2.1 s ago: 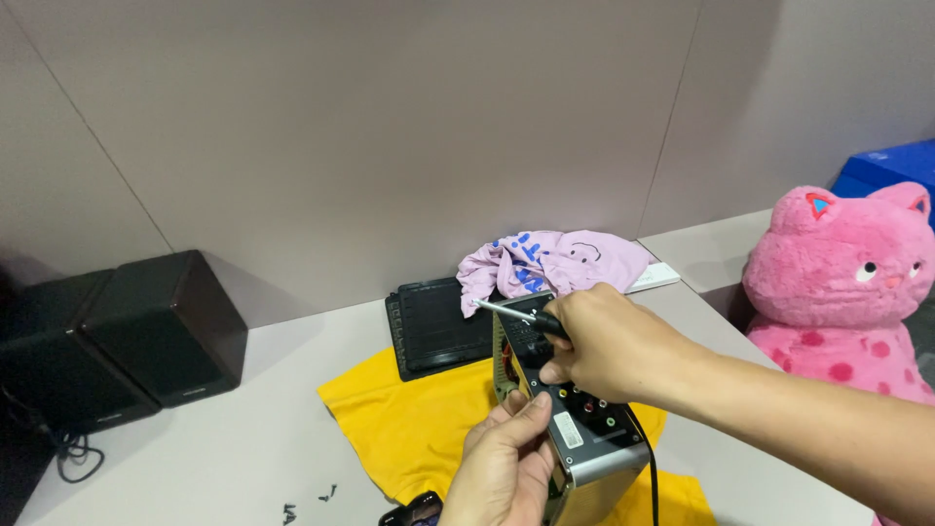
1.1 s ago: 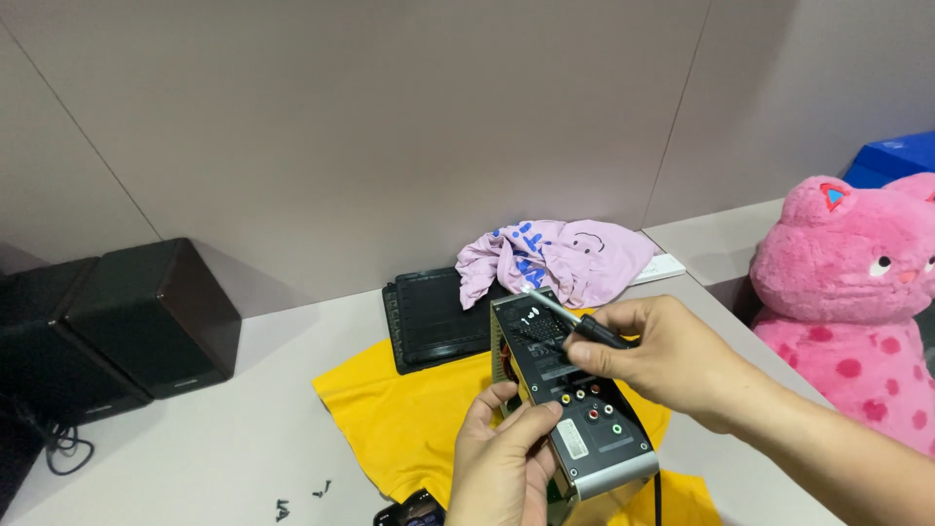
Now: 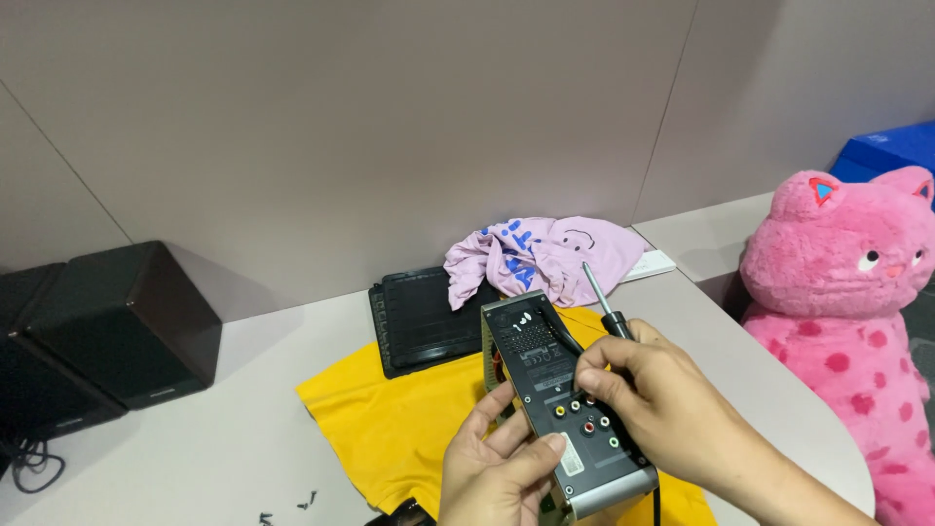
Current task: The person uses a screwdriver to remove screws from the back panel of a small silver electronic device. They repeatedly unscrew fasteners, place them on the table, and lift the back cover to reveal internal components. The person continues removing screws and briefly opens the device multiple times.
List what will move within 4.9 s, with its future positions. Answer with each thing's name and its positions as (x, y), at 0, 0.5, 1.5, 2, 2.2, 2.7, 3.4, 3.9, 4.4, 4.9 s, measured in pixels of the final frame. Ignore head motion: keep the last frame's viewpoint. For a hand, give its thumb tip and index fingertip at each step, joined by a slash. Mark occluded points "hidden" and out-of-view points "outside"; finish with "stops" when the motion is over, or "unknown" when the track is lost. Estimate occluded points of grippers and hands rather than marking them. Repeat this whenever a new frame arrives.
small silver amplifier with black back panel: (560, 405) (560, 407) (519, 408) (550, 391) (548, 396) (541, 395) (546, 394) stops
black-handled screwdriver: (615, 324) (651, 335) (641, 422) (711, 401) (731, 344) (633, 294) (562, 284) (522, 310) (487, 308) (500, 317)
left hand: (560, 442)/(515, 389) (552, 443)/(514, 391) (498, 436)/(472, 385) (531, 427)/(497, 363) (533, 430)/(497, 375) (527, 428)/(494, 382) (531, 428)/(502, 401) (529, 423)/(497, 403) stops
right hand: (584, 373)/(582, 395) (644, 358)/(641, 366) (620, 450)/(617, 459) (686, 429)/(680, 434) (703, 380)/(691, 372) (608, 346)/(588, 336) (547, 357)/(555, 348) (547, 366)/(557, 354) (574, 356)/(555, 360) (538, 364)/(567, 372)

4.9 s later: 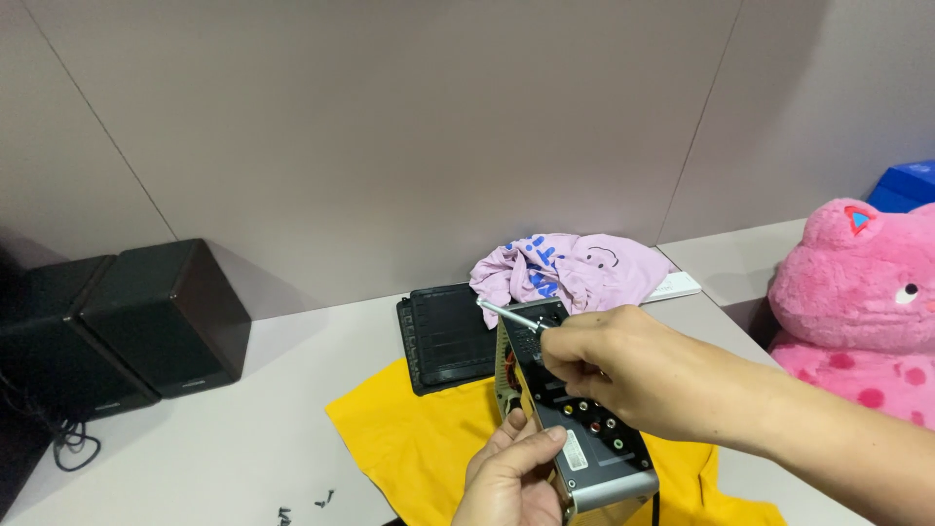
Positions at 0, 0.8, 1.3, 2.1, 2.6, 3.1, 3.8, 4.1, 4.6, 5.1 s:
small silver amplifier with black back panel: (573, 412) (572, 413) (571, 415) (570, 413) (569, 411) (571, 410) (568, 408) (569, 407) (585, 473) (593, 491)
black-handled screwdriver: (532, 326) (525, 314) (537, 320) (560, 301) (595, 307) (564, 313) (604, 299) (661, 332) (782, 494) (811, 517)
left hand: (560, 435)/(519, 416) (557, 435)/(518, 418) (560, 436)/(518, 419) (556, 434)/(517, 418) (555, 435)/(513, 418) (557, 433)/(518, 416) (535, 409)/(531, 410) (577, 428)/(570, 396) outside/(600, 504) outside
right hand: (568, 374)/(597, 383) (573, 387)/(580, 372) (556, 395)/(581, 380) (557, 386)/(586, 370) (574, 394)/(585, 355) (578, 387)/(574, 361) (577, 356)/(591, 335) (606, 373)/(639, 356) outside outside

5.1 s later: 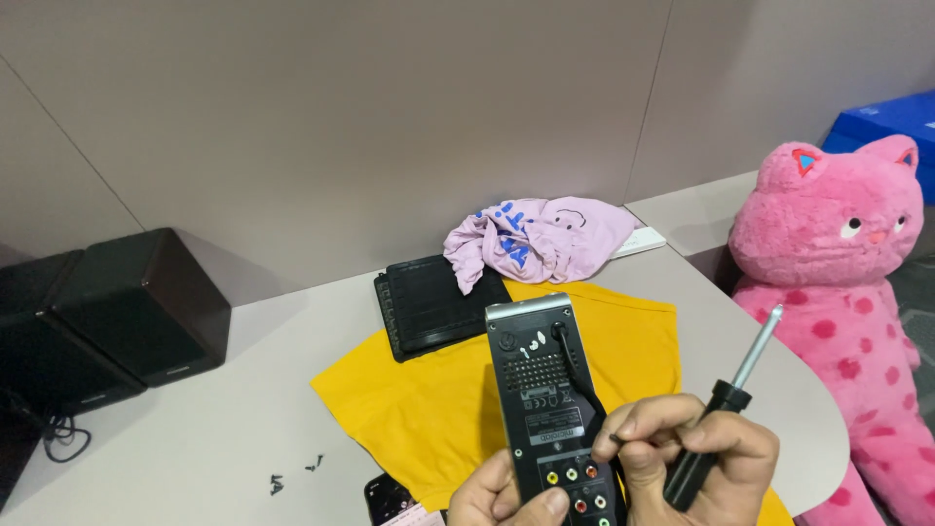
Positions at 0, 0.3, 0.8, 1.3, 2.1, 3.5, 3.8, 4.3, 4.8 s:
small silver amplifier with black back panel: (555, 421) (548, 389) (530, 367) (530, 363) (539, 357) (532, 384) (568, 383) (585, 388) (555, 402)
black-handled screwdriver: (725, 405) (703, 345) (701, 327) (693, 317) (692, 291) (658, 302) (713, 304) (690, 346) (643, 338)
small black screw: (615, 438) (611, 369) (621, 345) (613, 344) hidden hidden hidden hidden hidden
left hand: (563, 493)/(542, 497) (547, 431)/(549, 392) (527, 391)/(532, 362) (513, 386)/(530, 362) (519, 382)/(535, 358) (501, 365)/(494, 362) (495, 372)/(489, 402) (512, 373)/(491, 383) (494, 409)/(477, 425)
right hand: (636, 439)/(695, 445) (625, 365)/(678, 368) (631, 352)/(674, 344) (626, 352)/(666, 337) (637, 328)/(671, 312) (614, 314)/(633, 302) (677, 306)/(694, 295) (671, 341)/(681, 342) (627, 339)/(639, 339)

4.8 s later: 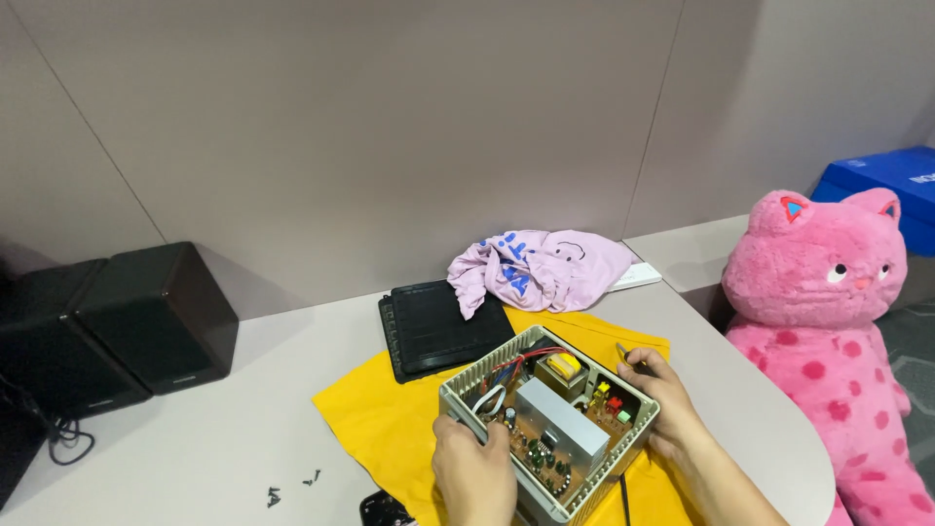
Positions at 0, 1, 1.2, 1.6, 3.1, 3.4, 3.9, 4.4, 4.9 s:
small silver amplifier with black back panel: (549, 421) (548, 433) (548, 433) (541, 435) (574, 445) (585, 435) (596, 436) (581, 448) (577, 452)
black-handled screwdriver: (636, 364) (632, 326) (580, 323) (559, 349) (691, 381) (688, 361) (684, 366) (674, 389) (670, 394)
left hand: (490, 423)/(473, 439) (437, 400)/(430, 411) (421, 374)/(411, 391) (468, 372)/(479, 384) (449, 391)/(462, 384) (456, 401)/(466, 381) (474, 409)/(469, 385) (462, 407)/(458, 381) (455, 408)/(457, 384)
right hand: (620, 364)/(631, 364) (604, 365)/(624, 348) (584, 414)/(583, 358) (571, 408)/(562, 380) (651, 394)/(683, 385) (686, 338)/(687, 350) (680, 337)/(665, 352) (639, 404)/(656, 391) (651, 436)/(655, 394)

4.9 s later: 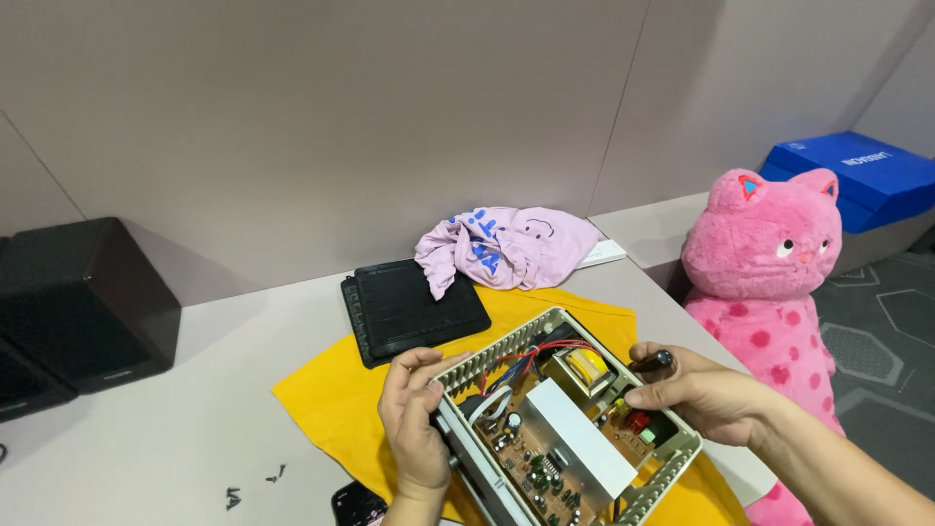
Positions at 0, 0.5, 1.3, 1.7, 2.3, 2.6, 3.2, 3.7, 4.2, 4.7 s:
small silver amplifier with black back panel: (562, 424) (576, 400) (565, 404) (551, 405) (554, 385) (549, 388) (550, 396) (554, 396) stops
black-handled screwdriver: (649, 362) (659, 313) (664, 338) (678, 347) (757, 303) (708, 286) (610, 302) (602, 311) (612, 330) (610, 327)
left hand: (439, 387)/(438, 361) (474, 362)/(454, 335) (534, 382)/(440, 357) (537, 411)/(551, 410) (549, 416)/(542, 389) (558, 422)/(550, 393) (565, 428)/(562, 398) (569, 429)/(565, 403) (569, 432)/(558, 397) (583, 432)/(573, 391)
right hand: (631, 404)/(634, 362) (617, 380)/(646, 316) (631, 334)/(637, 339) (650, 347)/(649, 346) (744, 297)/(733, 279) (712, 277)/(688, 275) (597, 300)/(603, 268) (589, 313)/(597, 277) (601, 310)/(599, 277) (611, 302)/(596, 274)

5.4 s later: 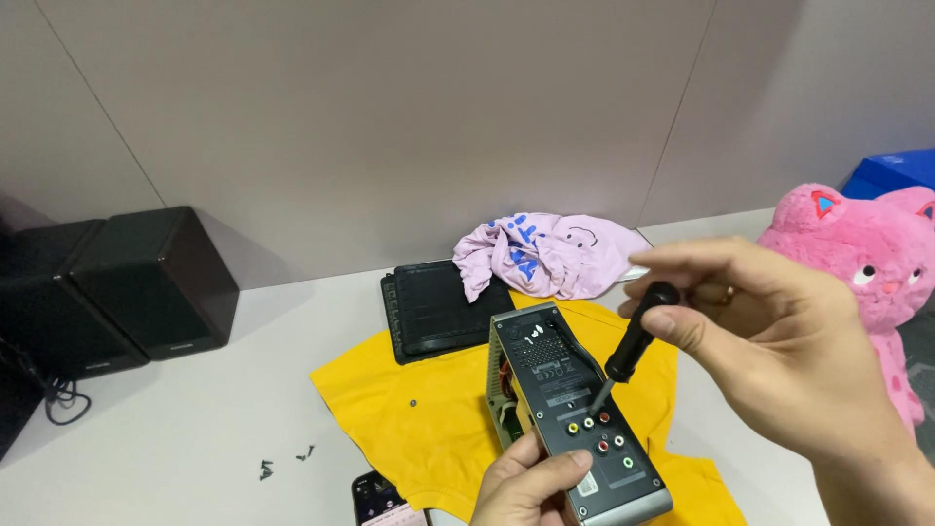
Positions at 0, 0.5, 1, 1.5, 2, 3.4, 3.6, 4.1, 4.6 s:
small silver amplifier with black back panel: (576, 415) (574, 414) (574, 413) (575, 413) (576, 413) (545, 390) (543, 389) (532, 385) (534, 391)
black-handled screwdriver: (633, 345) (628, 344) (620, 349) (624, 352) (622, 349) (586, 317) (572, 316) (573, 300) (604, 259)
left hand: (588, 455)/(586, 414) (560, 449)/(573, 415) (538, 415)/(575, 412) (539, 421)/(568, 406) (541, 420)/(569, 403) (557, 407)/(556, 375) (552, 404)/(553, 372) (531, 396)/(532, 371) (530, 398)/(534, 369)
right hand: (651, 317)/(638, 262) (628, 341)/(626, 295) (648, 306)/(609, 288) (631, 322)/(630, 289) (643, 315)/(622, 288) (584, 287)/(582, 251) (561, 290)/(558, 263) (582, 268)/(565, 220) (627, 208)/(601, 184)

